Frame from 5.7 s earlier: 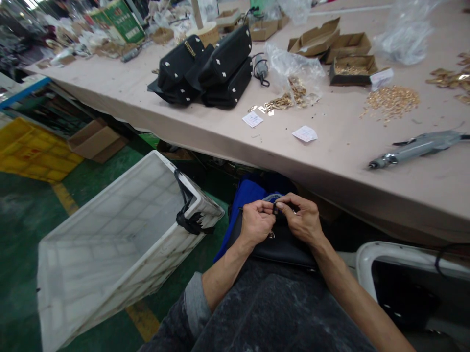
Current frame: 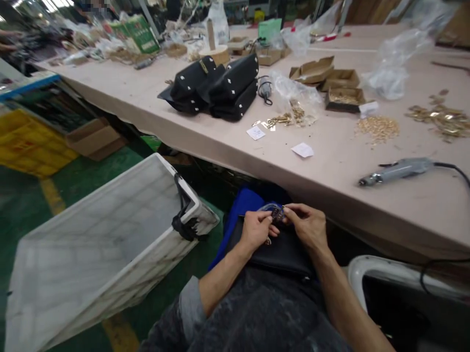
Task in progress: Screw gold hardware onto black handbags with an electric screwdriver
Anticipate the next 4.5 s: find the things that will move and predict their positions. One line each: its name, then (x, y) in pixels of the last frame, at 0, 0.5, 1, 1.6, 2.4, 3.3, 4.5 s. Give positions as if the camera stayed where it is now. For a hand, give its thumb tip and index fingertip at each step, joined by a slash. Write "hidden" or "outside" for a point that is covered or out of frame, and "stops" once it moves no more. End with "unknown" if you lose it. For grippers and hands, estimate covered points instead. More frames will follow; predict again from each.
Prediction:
right hand: (284, 207)/(283, 206) (276, 208)/(275, 208) (276, 209)/(274, 209) stops

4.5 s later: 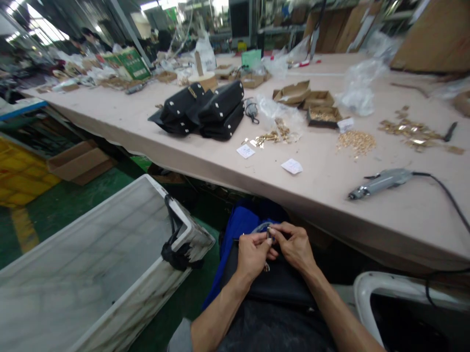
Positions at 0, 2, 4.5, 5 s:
grey electric screwdriver: (382, 182) hidden (419, 145) (420, 145)
black handbag: (275, 282) (290, 264) hidden hidden

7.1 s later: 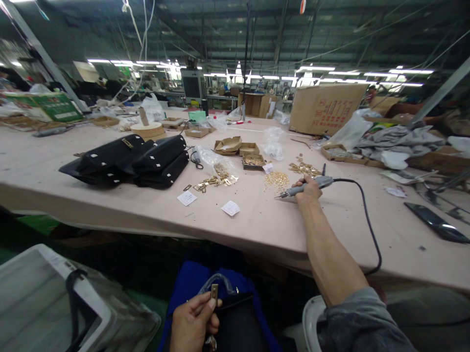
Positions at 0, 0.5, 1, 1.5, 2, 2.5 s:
grey electric screwdriver: (307, 187) (302, 188) (297, 189) (298, 189) (297, 189) hidden

